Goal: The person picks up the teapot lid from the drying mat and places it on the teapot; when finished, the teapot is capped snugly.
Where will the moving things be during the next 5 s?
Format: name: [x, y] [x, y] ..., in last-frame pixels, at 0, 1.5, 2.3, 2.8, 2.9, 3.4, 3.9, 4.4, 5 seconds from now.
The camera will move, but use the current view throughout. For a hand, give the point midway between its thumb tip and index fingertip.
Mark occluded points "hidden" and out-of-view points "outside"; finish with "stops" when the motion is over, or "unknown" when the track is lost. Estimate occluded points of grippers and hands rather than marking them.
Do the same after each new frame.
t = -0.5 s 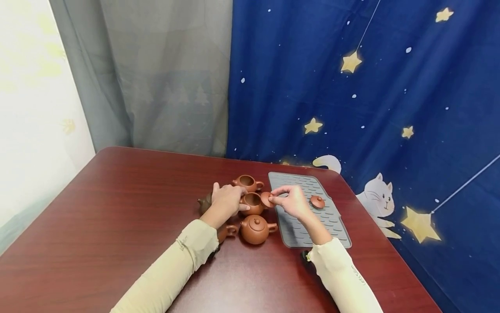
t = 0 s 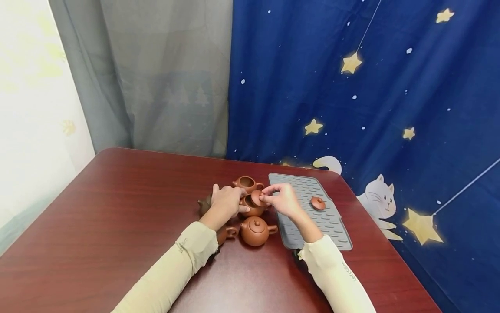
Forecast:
left hand: [244, 202] [240, 205] [237, 171] [236, 175] [234, 177] [237, 182] stops
right hand: [256, 197] [249, 198] [275, 197] [301, 194] [306, 194] [317, 198] [317, 201] [317, 201] [311, 196]

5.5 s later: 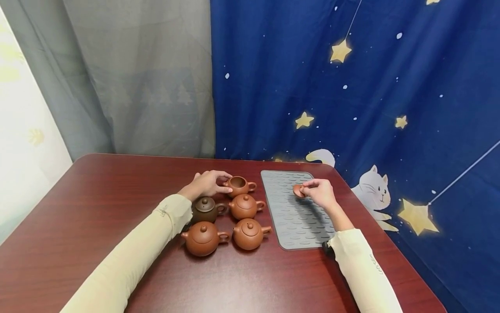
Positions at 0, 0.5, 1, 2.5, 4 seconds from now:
reddish-brown clay teapot lid: [299, 190] [292, 186] [283, 184] [248, 180] [237, 181]
right hand: [298, 189] [290, 184] [281, 181] [247, 179] [233, 179]

